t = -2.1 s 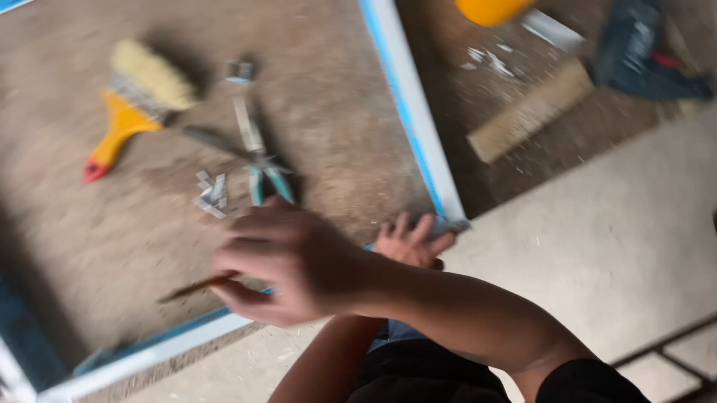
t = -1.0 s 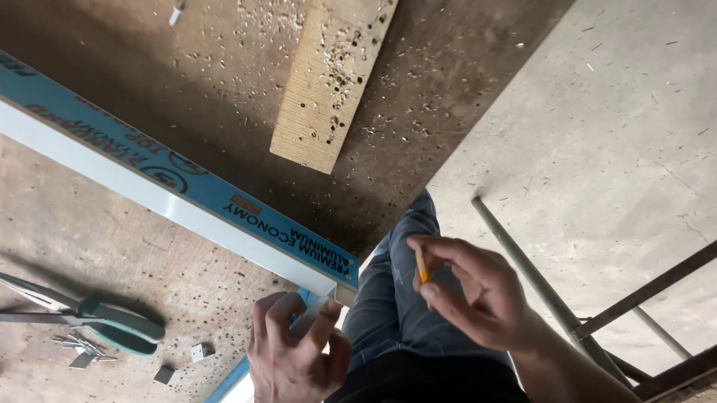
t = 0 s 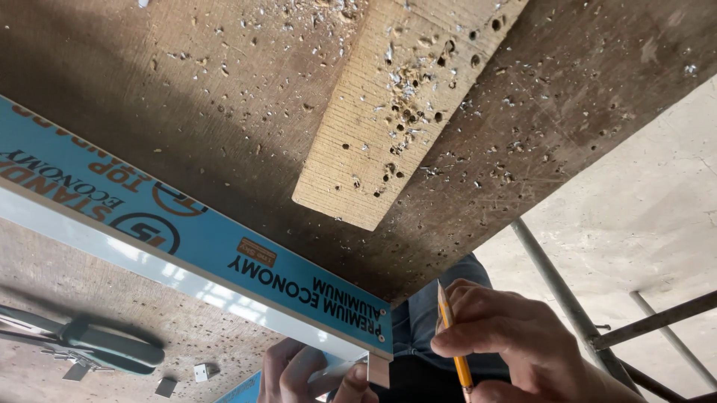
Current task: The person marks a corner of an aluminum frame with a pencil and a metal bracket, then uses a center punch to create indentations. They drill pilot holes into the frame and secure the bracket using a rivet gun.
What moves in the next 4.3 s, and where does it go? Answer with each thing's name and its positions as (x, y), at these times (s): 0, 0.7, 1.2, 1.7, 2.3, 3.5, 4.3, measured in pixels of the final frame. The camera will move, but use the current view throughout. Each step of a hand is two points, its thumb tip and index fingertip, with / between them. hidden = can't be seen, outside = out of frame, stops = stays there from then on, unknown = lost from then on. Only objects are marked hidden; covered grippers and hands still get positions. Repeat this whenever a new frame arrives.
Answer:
yellow pencil: (455, 341) outside outside outside outside (449, 361) (420, 363)
small metal corner bracket: (376, 367) (385, 354) (363, 392) (359, 394) (362, 392) (381, 364) (392, 347)
left hand: (354, 360)/(323, 349) (364, 392)/(369, 368) (341, 397)/(346, 396) (338, 397)/(346, 397) (335, 393)/(347, 398) (359, 393)/(368, 378) (375, 373)/(382, 345)
right hand: (476, 396)/(434, 344) outside outside outside outside (418, 380)/(389, 325) (401, 372)/(385, 358)

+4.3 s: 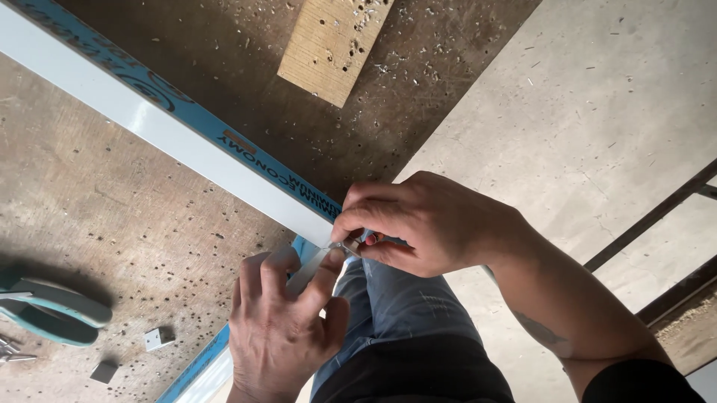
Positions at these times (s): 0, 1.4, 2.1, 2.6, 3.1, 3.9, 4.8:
yellow pencil: (371, 238) (376, 247) (376, 247) (375, 246) (375, 248) (376, 248) (408, 236)
left hand: (332, 294)/(337, 251) (330, 294)/(339, 255) (329, 291)/(341, 256) (327, 301)/(332, 265) (324, 299)/(340, 252) stops
right hand: (355, 252)/(340, 236) (365, 246)/(339, 240) (364, 249)/(338, 240) (363, 246)/(338, 239) (363, 248)/(339, 244) (365, 245)/(340, 243) (386, 238)/(357, 226)

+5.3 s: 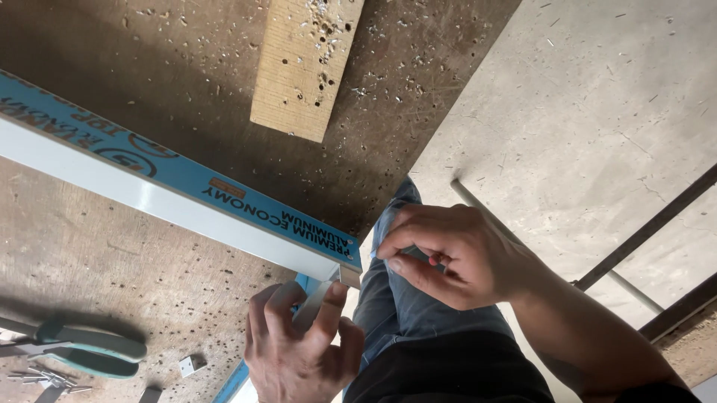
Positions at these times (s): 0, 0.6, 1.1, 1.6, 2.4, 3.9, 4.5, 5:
yellow pencil: (435, 260) (427, 265) (454, 253) (435, 323) (369, 319) hidden (377, 271) hidden
small metal corner bracket: (347, 275) (347, 281) (354, 274) (339, 282) (321, 293) (343, 277) (353, 275) (355, 270)
left hand: (331, 316)/(337, 285) (325, 317)/(333, 284) (344, 319)/(340, 284) (327, 322)/(332, 295) (313, 322)/(314, 317) (335, 321)/(336, 297) (352, 322)/(346, 283) (343, 313)/(342, 288)
right hand: (393, 259)/(381, 257) (384, 263)/(366, 265) (451, 251)/(439, 274) (443, 355)/(423, 316) (363, 331)/(375, 313) (383, 295)/(356, 234) (358, 281)/(342, 275) (397, 298)/(363, 281)

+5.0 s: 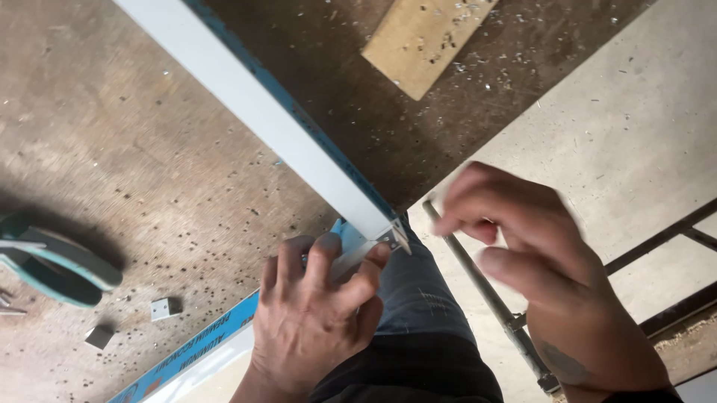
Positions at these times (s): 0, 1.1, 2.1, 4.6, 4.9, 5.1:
yellow pencil: hidden (432, 285) (569, 320) hidden hidden hidden
small metal corner bracket: (395, 237) (390, 238) (390, 227) (390, 280) stops
left hand: (370, 279)/(383, 251) (363, 277)/(375, 253) (359, 287)/(386, 234) (373, 335)/(374, 277) stops
right hand: (477, 259)/(437, 238) (423, 303)/(426, 280) (584, 342)/(574, 315) unknown

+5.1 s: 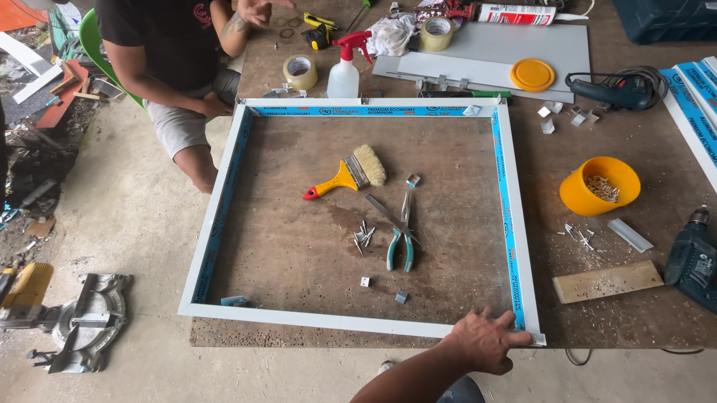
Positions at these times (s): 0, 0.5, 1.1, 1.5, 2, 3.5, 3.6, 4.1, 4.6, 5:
yellow pencil: hidden outside outside (554, 347) hidden hidden hidden hidden hidden hidden
left hand: (513, 365)/(525, 342) (511, 364)/(527, 339) (508, 362)/(527, 340) (497, 357)/(526, 340) (498, 338)/(506, 316) (501, 337)/(503, 312) (501, 337)/(502, 313) (502, 338)/(503, 315) (488, 326)/(502, 316) (495, 345)/(504, 324)

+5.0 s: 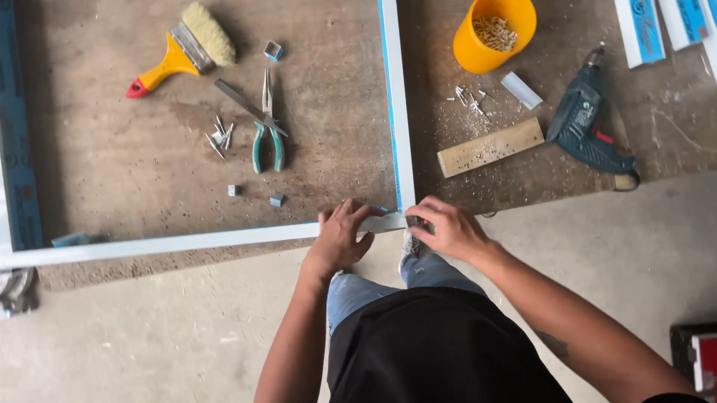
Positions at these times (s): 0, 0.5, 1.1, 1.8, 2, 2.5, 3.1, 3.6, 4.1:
yellow pencil: hidden hidden (429, 224) (446, 223) (451, 223) (465, 222) (427, 217) (427, 219) (422, 221)
left hand: (371, 238)/(380, 215) (398, 238)/(395, 215) (381, 235)/(380, 209) (364, 264)/(396, 259) (373, 261)/(405, 254) (387, 246)/(403, 220) (391, 223)/(393, 195) stops
right hand: (412, 232)/(405, 218) (413, 228)/(410, 218) (412, 226)/(404, 212) (355, 314)/(360, 267) (380, 285)/(373, 262) (442, 229)/(442, 221) (412, 225)/(411, 213) stops

